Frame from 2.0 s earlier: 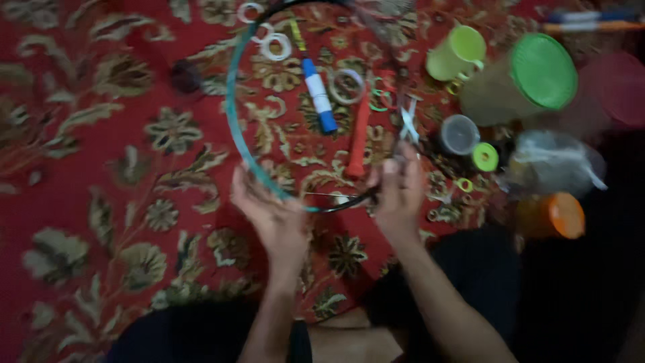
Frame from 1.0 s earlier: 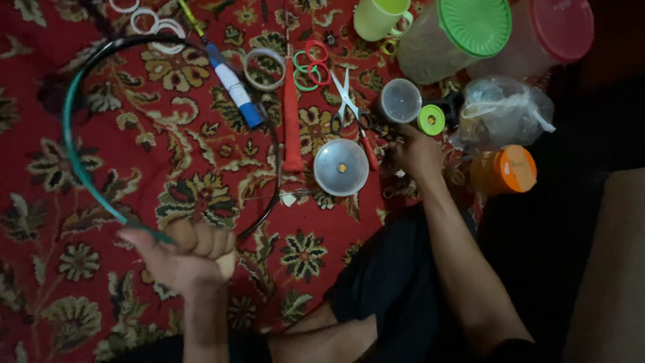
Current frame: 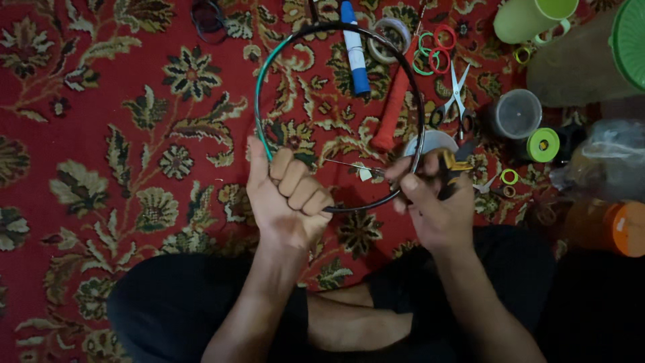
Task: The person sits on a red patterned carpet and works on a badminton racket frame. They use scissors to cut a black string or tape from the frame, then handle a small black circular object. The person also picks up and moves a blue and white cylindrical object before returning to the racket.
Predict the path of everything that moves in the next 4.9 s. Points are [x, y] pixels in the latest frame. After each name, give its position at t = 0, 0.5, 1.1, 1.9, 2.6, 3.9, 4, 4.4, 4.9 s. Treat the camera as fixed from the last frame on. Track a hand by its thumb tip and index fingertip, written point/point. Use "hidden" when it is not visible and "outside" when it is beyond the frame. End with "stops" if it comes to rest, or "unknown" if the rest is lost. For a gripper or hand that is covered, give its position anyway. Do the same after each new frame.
teal and black unstrung badminton racket: [317, 27] [314, 3] [448, 13] [489, 67] [416, 0] [297, 30] [289, 19] outside outside
small yellow and black cutting pliers: [453, 166] [426, 167] [374, 192] [383, 202] [414, 181] [402, 177] [381, 194] [364, 170] [373, 189]
thin metal awl with dark handle: [361, 167] [361, 167] [361, 167] [361, 167] [361, 167] [361, 167] [361, 167] [367, 175] [381, 191]
left hand: [249, 143]/[273, 184] [239, 151]/[281, 193] [307, 179]/[313, 219] [344, 198]/[338, 232] [286, 176]/[308, 215] [350, 180]/[354, 169] [343, 175]/[348, 164] [327, 161]/[322, 143] [331, 173]/[321, 152]
right hand: [406, 176]/[424, 172] [391, 170]/[408, 174] [377, 212]/[380, 191] [380, 217]/[387, 216] [385, 185]/[393, 177] [384, 174]/[383, 175] [363, 192]/[363, 187] [378, 180]/[375, 170] [393, 233]/[390, 211]

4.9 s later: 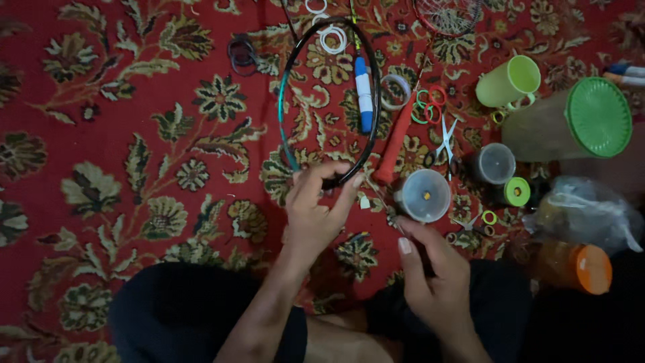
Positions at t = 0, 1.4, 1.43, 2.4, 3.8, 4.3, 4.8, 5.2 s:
teal and black unstrung badminton racket: [310, 30] [319, 84] [320, 84] [324, 84] [381, 102] [382, 102] [385, 96] [395, 92]
small yellow and black cutting pliers: [388, 207] hidden hidden hidden [395, 237] [404, 245] [399, 218] [457, 200]
thin metal awl with dark handle: [391, 212] [391, 230] [391, 229] [397, 230] [377, 235] stops
left hand: [355, 189]/[347, 171] [374, 209]/[371, 203] [375, 209]/[372, 203] [380, 207]/[375, 198] [391, 247]/[384, 245] [395, 247]/[381, 247] [390, 240]/[378, 237] [383, 230]/[382, 219]
right hand: [405, 245]/[401, 227] [402, 249]/[391, 226] [400, 246]/[391, 226] [396, 242]/[407, 248] [395, 245]/[379, 237] [399, 260]/[386, 252] [396, 238]/[399, 231] [445, 202]/[442, 201]

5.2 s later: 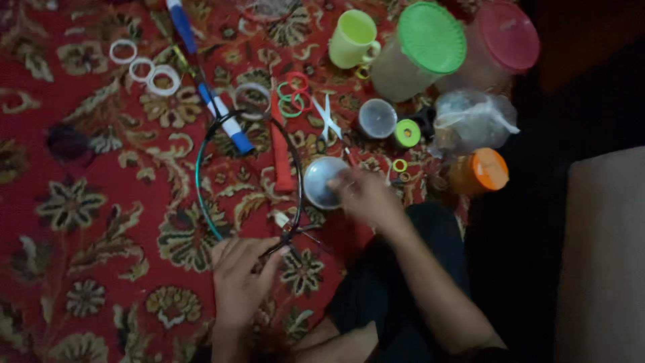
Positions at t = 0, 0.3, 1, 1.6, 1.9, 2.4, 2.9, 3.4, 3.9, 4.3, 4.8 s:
teal and black unstrung badminton racket: [219, 119] [235, 112] [168, 104] [122, 147] [142, 146] [117, 139] [124, 138] [127, 139] [102, 143] [125, 136] [130, 141]
small yellow and black cutting pliers: [338, 185] [358, 163] [295, 238] stops
round translucent lid with yellow dot: [326, 182] [326, 182] [327, 190] [348, 191] [355, 200] [355, 200] [355, 200] [355, 200] [355, 200] [355, 200] [362, 204]
left hand: [284, 252]/[278, 242] [297, 237]/[293, 224] [255, 262]/[247, 237] [262, 241]/[256, 226] [269, 230]/[265, 220] [264, 228]/[256, 213] [264, 230]/[260, 215] [261, 231]/[262, 214] [244, 234]/[237, 219] [238, 239]/[238, 219] [250, 239]/[247, 222]
right hand: [334, 187]/[335, 185] [344, 164]/[349, 140] [297, 159]/[316, 169] [338, 147]/[348, 164] [323, 183]/[323, 177] [305, 201]/[298, 190] [278, 223]/[278, 214] [274, 221]/[278, 207] [270, 223]/[267, 217] [284, 218]/[283, 215] [370, 188]/[362, 181]

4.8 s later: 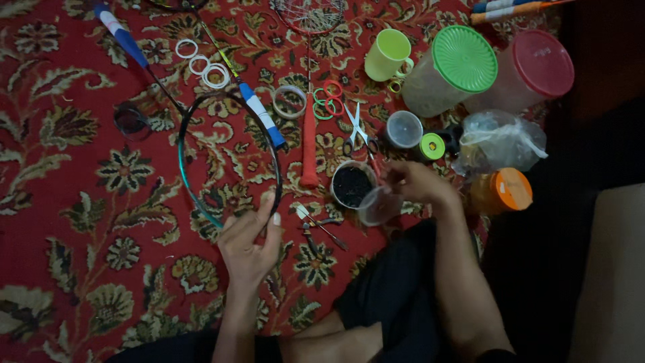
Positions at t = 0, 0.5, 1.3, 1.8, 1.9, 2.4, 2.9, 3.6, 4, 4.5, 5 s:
teal and black unstrung badminton racket: [188, 113] [180, 113] [279, 99] [281, 111] [287, 113] [297, 114] [297, 117] [288, 111] [292, 109] [289, 108] [296, 114]
small yellow and black cutting pliers: [319, 223] [319, 223] [319, 223] [302, 231] [307, 227] [299, 223] stops
small dark-handled scissors: [404, 194] [404, 194] [404, 194] [404, 194] [404, 194] [404, 194] [403, 189] [317, 237] [247, 242] stops
round translucent lid with yellow dot: [380, 206] [342, 181] [357, 190] stops
left hand: [274, 215]/[274, 198] [269, 220]/[262, 198] [164, 229]/[190, 213] [181, 205]/[205, 191] [182, 206]/[197, 192] [174, 218]/[201, 222] [176, 215]/[188, 207] [185, 219]/[194, 218] [195, 216]/[203, 212] [197, 216]/[195, 208] [196, 224]/[192, 221]
right hand: [390, 191]/[383, 184] [327, 191]/[335, 156] [316, 221]/[327, 216] [308, 249]/[318, 228] [305, 248]/[314, 231] [410, 181]/[413, 171] [397, 203]/[423, 203] [330, 258]/[330, 250] [260, 257]/[271, 266] [255, 259]/[270, 266] [252, 254]/[263, 261]

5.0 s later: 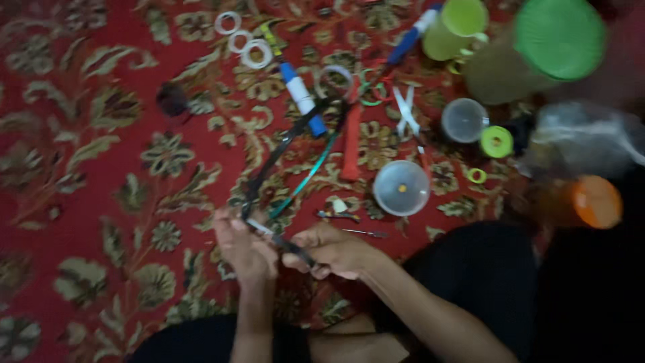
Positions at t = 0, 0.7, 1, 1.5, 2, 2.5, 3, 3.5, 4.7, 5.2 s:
teal and black unstrung badminton racket: [343, 103] [284, 69] [138, 51] [175, 118] [177, 114] [186, 114] [214, 119] [225, 121] [235, 121] [238, 125]
thin metal awl with dark handle: [365, 233] [365, 233] [365, 233] [366, 226] [354, 231] [356, 230] [352, 236] [359, 231] [376, 247] [370, 263]
small dark-handled scissors: [283, 243] [327, 194] [330, 190] stops
left hand: [234, 218]/[231, 215] [172, 255]/[211, 255] [201, 263]/[229, 266] [297, 228]/[283, 226] [296, 227]/[285, 224] [305, 225]/[294, 221] [324, 219]/[322, 230] [329, 216]/[324, 228] [330, 229]/[324, 236] [332, 235]/[326, 237]
right hand: [290, 256]/[300, 264] [333, 216]/[338, 209] [362, 232]/[361, 223] [366, 279]/[359, 259] [351, 280]/[339, 255] [352, 278]/[341, 252] [353, 278]/[339, 254] [357, 258]/[351, 235] [377, 269]/[383, 280] [369, 282]/[378, 290]

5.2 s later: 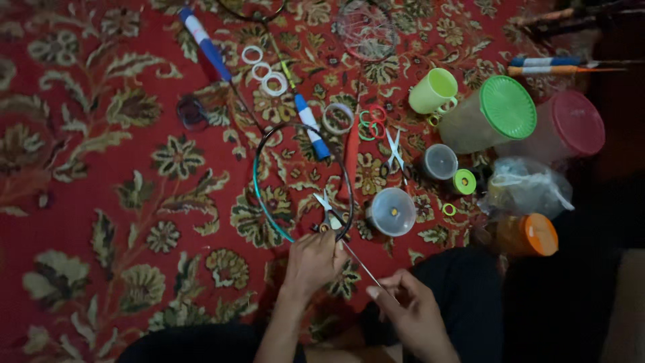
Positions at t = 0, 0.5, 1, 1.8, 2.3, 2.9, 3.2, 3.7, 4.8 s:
teal and black unstrung badminton racket: [266, 137] [260, 119] [309, 89] [319, 127] [319, 128] [314, 114] [274, 112] [278, 117] [274, 119]
thin metal awl with dark handle: [369, 273] [378, 254] [359, 248] [333, 241] [333, 241] [333, 241] [333, 241] hidden [355, 244]
small dark-handled scissors: [329, 211] [329, 211] [332, 212] [280, 253] [263, 249] [336, 233] [360, 245] [355, 251] [355, 251]
left hand: [338, 244]/[331, 247] [325, 224]/[314, 239] [243, 252]/[242, 272] [210, 225]/[211, 204] [212, 232]/[212, 203] [192, 232]/[198, 226] [236, 246]/[230, 260] [342, 227]/[329, 224] [343, 225]/[328, 224]
right hand: [373, 286]/[379, 295] [383, 263]/[379, 283] [330, 225]/[343, 227] [284, 273]/[291, 280] [259, 272]/[274, 276] [330, 258]/[340, 256] [356, 266]/[363, 263] [368, 246]/[363, 246] [374, 269]/[362, 246]

